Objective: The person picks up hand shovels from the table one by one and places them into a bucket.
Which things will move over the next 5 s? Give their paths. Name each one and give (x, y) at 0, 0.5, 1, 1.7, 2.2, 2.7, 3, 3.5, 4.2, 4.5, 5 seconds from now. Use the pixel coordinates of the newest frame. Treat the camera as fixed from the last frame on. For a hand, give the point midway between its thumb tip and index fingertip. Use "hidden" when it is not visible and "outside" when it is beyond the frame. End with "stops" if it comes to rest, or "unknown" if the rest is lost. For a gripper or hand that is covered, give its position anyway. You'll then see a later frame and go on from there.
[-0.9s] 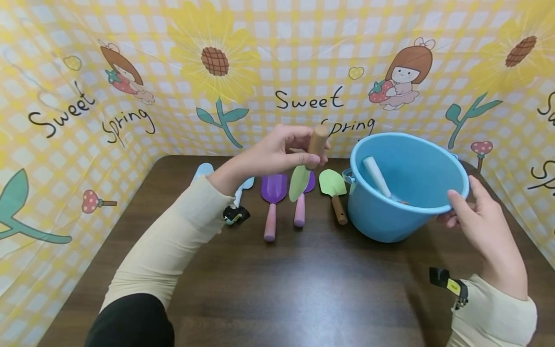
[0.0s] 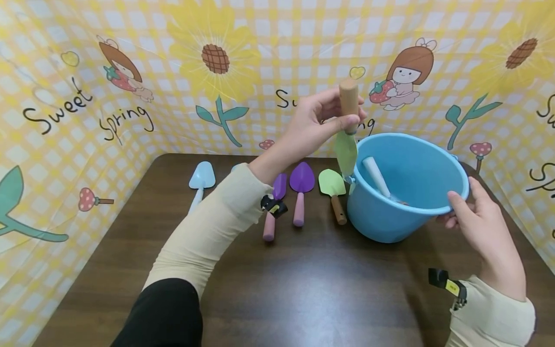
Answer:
green shovel with light wooden handle: (348, 130) (363, 124) (380, 125) (412, 119) (394, 156) (380, 167) (378, 173) (373, 172) (366, 172) stops
left hand: (350, 113) (367, 107) (383, 110) (420, 100) (404, 140) (383, 162) (373, 170) (367, 169) (362, 161) (361, 155) (340, 153)

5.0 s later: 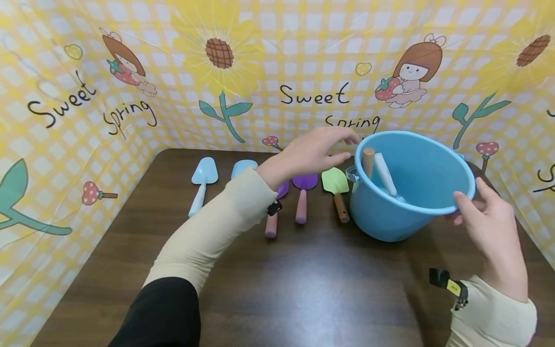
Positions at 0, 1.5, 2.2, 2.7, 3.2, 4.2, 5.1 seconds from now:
green shovel with dark wooden handle: (337, 195) (337, 195) (338, 194) (339, 193) (338, 190) (336, 187) (322, 177)
left hand: (344, 151) (327, 199) (330, 211) (331, 209) (333, 199) (334, 192) (317, 161)

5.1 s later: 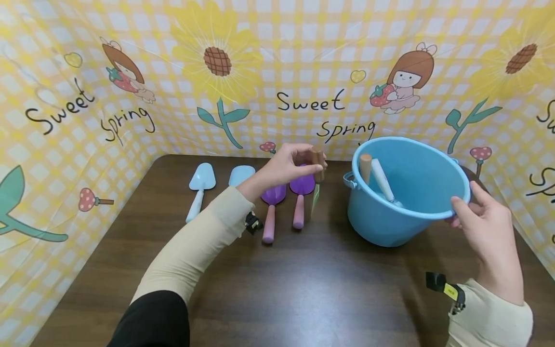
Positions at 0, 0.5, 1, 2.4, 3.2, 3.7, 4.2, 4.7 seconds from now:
green shovel with dark wooden handle: (317, 180) (313, 167) (310, 151) (344, 111) (390, 96) (408, 132) (396, 167) (390, 175)
left hand: (313, 165) (307, 149) (303, 133) (336, 89) (380, 66) (408, 104) (402, 147) (394, 164)

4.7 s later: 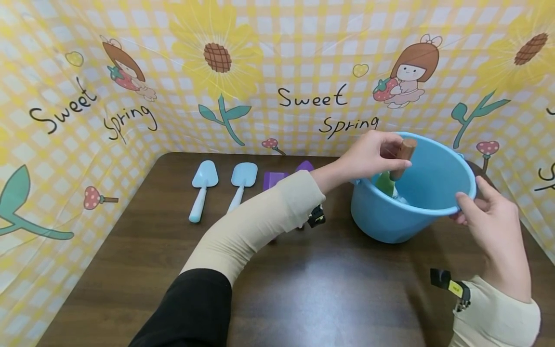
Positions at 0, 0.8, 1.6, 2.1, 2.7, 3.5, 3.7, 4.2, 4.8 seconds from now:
green shovel with dark wooden handle: (394, 172) (384, 178) (387, 183) (409, 191) (420, 202) stops
left hand: (398, 160) (382, 175) (386, 177) (407, 197) (414, 202) (368, 175) (345, 177) (310, 205) (295, 209)

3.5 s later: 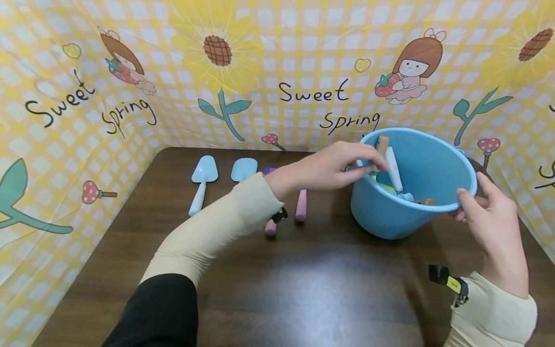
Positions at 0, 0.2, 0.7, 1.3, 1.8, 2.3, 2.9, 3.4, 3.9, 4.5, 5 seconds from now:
pointed purple shovel with pink handle: (303, 194) (303, 194) (303, 194) (303, 194) (306, 189) (312, 189) (318, 188) (317, 190) (317, 187) (318, 183) (316, 165)
left hand: (369, 172) (346, 173) (310, 201) (295, 205) (298, 207) (310, 206) (319, 202) (319, 200) (320, 193) (319, 177) (315, 152)

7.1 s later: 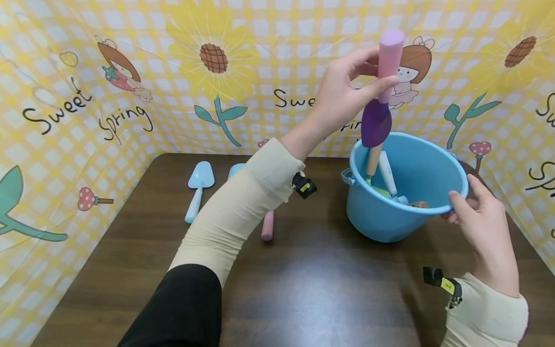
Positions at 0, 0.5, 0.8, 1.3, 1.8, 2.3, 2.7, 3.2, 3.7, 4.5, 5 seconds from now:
pointed purple shovel with pink handle: (382, 95) (422, 102) (423, 129) (397, 159) (384, 169) (373, 174) (370, 174) (385, 187) (401, 199) stops
left hand: (386, 72) (429, 77) (435, 105) (405, 143) (386, 160) (371, 161) (367, 174) (380, 191) (372, 188) (291, 191) (261, 208)

